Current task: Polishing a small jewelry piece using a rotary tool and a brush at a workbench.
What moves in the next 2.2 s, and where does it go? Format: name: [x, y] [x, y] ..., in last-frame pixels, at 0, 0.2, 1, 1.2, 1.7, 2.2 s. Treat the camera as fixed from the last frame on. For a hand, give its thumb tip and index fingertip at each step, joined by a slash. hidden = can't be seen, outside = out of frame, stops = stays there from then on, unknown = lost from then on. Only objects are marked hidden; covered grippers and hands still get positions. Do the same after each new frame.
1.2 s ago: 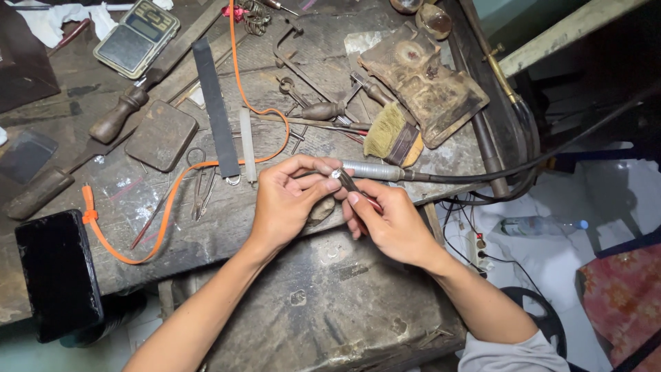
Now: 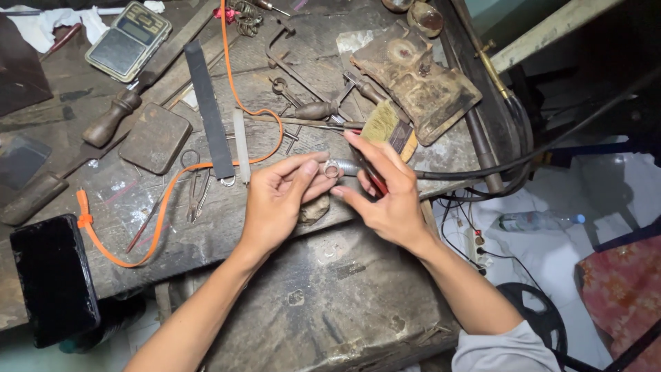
red-handled pliers: [373, 177] [369, 176] [361, 174] [366, 173] [367, 175] [359, 181]
left hand: [314, 165]/[325, 154] [307, 160]/[320, 149] [314, 165]/[322, 151] [323, 180]/[317, 151] stops
right hand: [336, 188]/[347, 135] [329, 184]/[337, 140] [326, 183]/[327, 156] [332, 177]/[331, 162] [333, 176]/[336, 165] [333, 176]/[324, 162]

